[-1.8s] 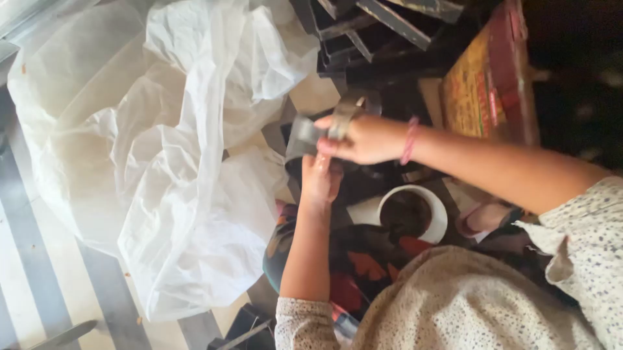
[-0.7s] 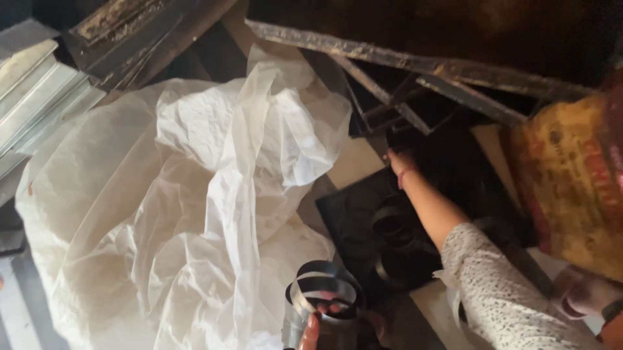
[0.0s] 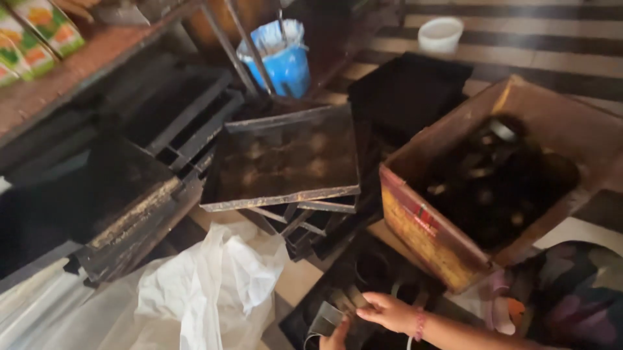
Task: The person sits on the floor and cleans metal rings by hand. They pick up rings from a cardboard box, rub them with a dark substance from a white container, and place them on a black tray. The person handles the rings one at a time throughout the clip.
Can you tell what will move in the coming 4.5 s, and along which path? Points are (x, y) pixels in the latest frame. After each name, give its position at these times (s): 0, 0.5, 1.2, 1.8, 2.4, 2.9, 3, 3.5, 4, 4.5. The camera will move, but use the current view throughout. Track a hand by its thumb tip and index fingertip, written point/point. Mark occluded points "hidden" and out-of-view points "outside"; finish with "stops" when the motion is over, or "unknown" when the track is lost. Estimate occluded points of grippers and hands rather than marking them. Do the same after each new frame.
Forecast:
stack of metal rings: (329, 321) (370, 321) (379, 317) (367, 293) (376, 303) (387, 304) (384, 305) (382, 306) (391, 318) (376, 307)
left hand: (345, 317)/(344, 306) (375, 317)/(378, 304) (384, 316)/(381, 306) (325, 312)/(358, 303) (343, 303)/(373, 294) (376, 303)/(377, 297) (375, 304)/(375, 298) (381, 315)/(376, 300) (342, 308)/(370, 295) (328, 317)/(360, 296)
right hand: (358, 314)/(357, 311) (391, 327)/(383, 324) (397, 319)/(394, 321) (410, 266)/(398, 277) (419, 284)/(386, 311) (421, 312)/(396, 302) (406, 304)/(396, 304) (410, 304)/(406, 310) (421, 277)/(398, 298) (421, 281)/(390, 298)

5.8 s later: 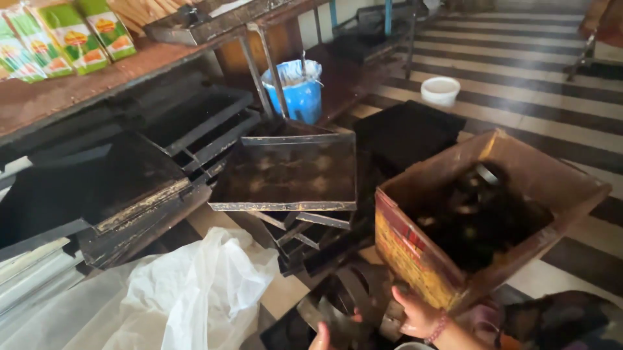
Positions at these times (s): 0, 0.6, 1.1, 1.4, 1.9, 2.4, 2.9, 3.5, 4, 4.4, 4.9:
stack of metal rings: (350, 306) (352, 309) (359, 310) (358, 303) (349, 301) (344, 288) (345, 285) (346, 291) (332, 306) (326, 310) (325, 315)
left hand: (318, 317)/(338, 299) (325, 312)/(347, 323) (320, 315)/(344, 306) (310, 321)/(341, 312) (314, 310)/(346, 298) (322, 298)/(344, 287) (315, 295)/(343, 285) (361, 308)/(344, 281) (355, 312)/(345, 295) (337, 306)/(332, 299) (332, 303)/(330, 300)
right hand: (394, 286)/(378, 283) (396, 284)/(377, 293) (386, 305)/(373, 297) (396, 293)/(380, 289) (390, 289)/(360, 297) (392, 270)/(374, 273) (374, 266)/(352, 272) (366, 279)/(365, 289) (349, 300)/(345, 293) (355, 322)/(358, 314) (357, 330)/(362, 322)

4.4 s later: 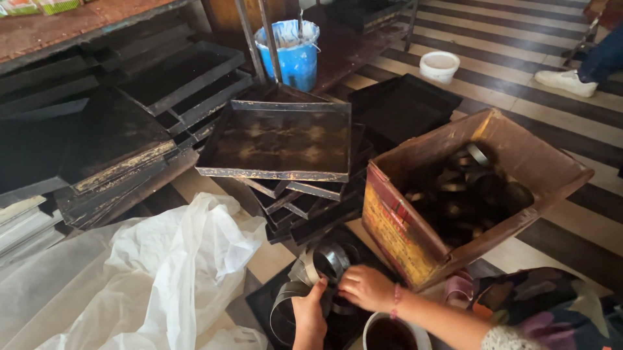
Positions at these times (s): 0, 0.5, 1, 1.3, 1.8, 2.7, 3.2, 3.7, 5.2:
left hand: (323, 280)/(318, 273) (317, 278)/(315, 275) (323, 277)/(314, 267) (324, 278)/(315, 268) (307, 271)/(305, 266) (315, 282)/(315, 270) (317, 281)/(319, 275) (313, 283)/(313, 274) (309, 282)/(303, 274)
right hand: (339, 297)/(342, 289) (341, 304)/(346, 297) (353, 296)/(359, 289) (338, 308)/(347, 300) (331, 290)/(331, 277) (359, 298)/(345, 293) (357, 309)/(355, 299) (348, 311)/(347, 304) (340, 294)/(337, 289)

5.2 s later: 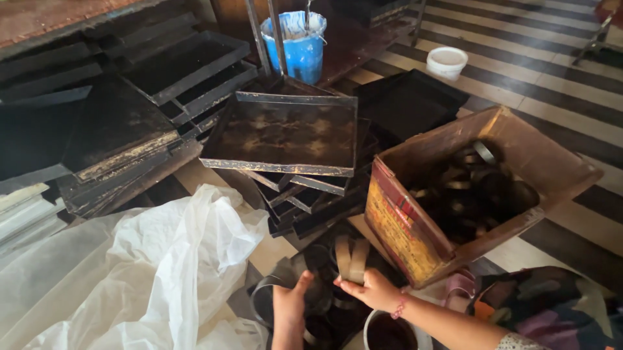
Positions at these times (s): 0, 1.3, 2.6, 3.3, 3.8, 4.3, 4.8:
stack of metal rings: (307, 282) (328, 291) (330, 276) (318, 265) (308, 260) (309, 271) (310, 266)
left hand: (311, 274)/(305, 267) (314, 275)/(315, 269) (313, 268)/(324, 264) (325, 264)/(327, 260) (310, 257)/(314, 252) (304, 260)/(311, 253) (297, 262)/(304, 256)
right hand: (342, 286)/(339, 282) (333, 318)/(330, 306) (345, 301)/(337, 284) (337, 280)/(336, 273) (325, 281)/(324, 268) (327, 294)/(321, 277) (331, 289)/(329, 278)

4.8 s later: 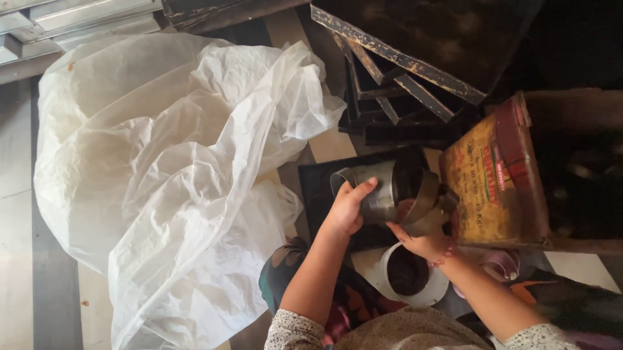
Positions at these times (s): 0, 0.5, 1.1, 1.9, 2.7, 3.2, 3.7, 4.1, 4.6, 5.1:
stack of metal rings: (385, 192) (381, 196) (322, 171) (290, 177) (295, 172) (302, 149) (342, 171) (364, 181) (358, 191) (364, 184)
small bunch of metal rings: hidden hidden (404, 204) (359, 191) (338, 183) (336, 181) (333, 179) stops
left hand: (379, 182)/(386, 181) (369, 179)/(378, 180) (356, 177)/(356, 179) (284, 171)/(288, 160) (283, 166)/(288, 159) (306, 160)/(318, 158) (342, 162)/(350, 160) (367, 180)/(377, 180) (364, 178)/(378, 183) (357, 172)/(372, 178)
right hand: (390, 223)/(394, 213) (388, 225)/(395, 208) (412, 220)/(410, 200) (353, 210)/(365, 210) (334, 201)/(334, 189) (335, 174)/(328, 171) (345, 204)/(346, 197) (352, 215)/(350, 207) (361, 222)/(361, 212) (364, 217)/(366, 208)

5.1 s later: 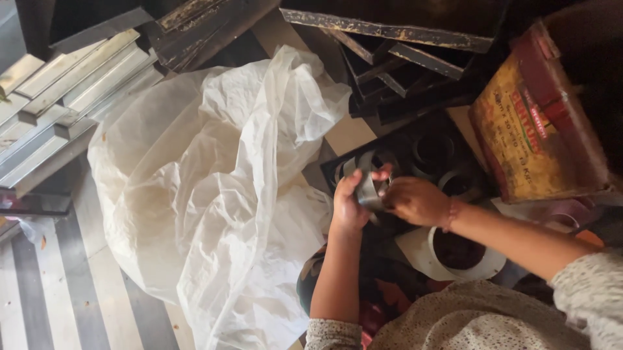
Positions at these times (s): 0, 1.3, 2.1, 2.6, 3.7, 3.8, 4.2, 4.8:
left hand: (362, 175)/(381, 175) (370, 189)/(389, 197) (371, 179)/(384, 183) (379, 175)/(380, 175) (324, 175)/(312, 165) (323, 173)/(311, 164) (326, 169)/(313, 159) (337, 168)/(328, 157)
right hand: (386, 214)/(385, 204) (400, 210)/(389, 200) (385, 227)/(380, 217) (394, 212)/(392, 204) (376, 225)/(371, 223) (373, 224)/(362, 218) (367, 230)/(356, 223) (422, 241)/(420, 238)

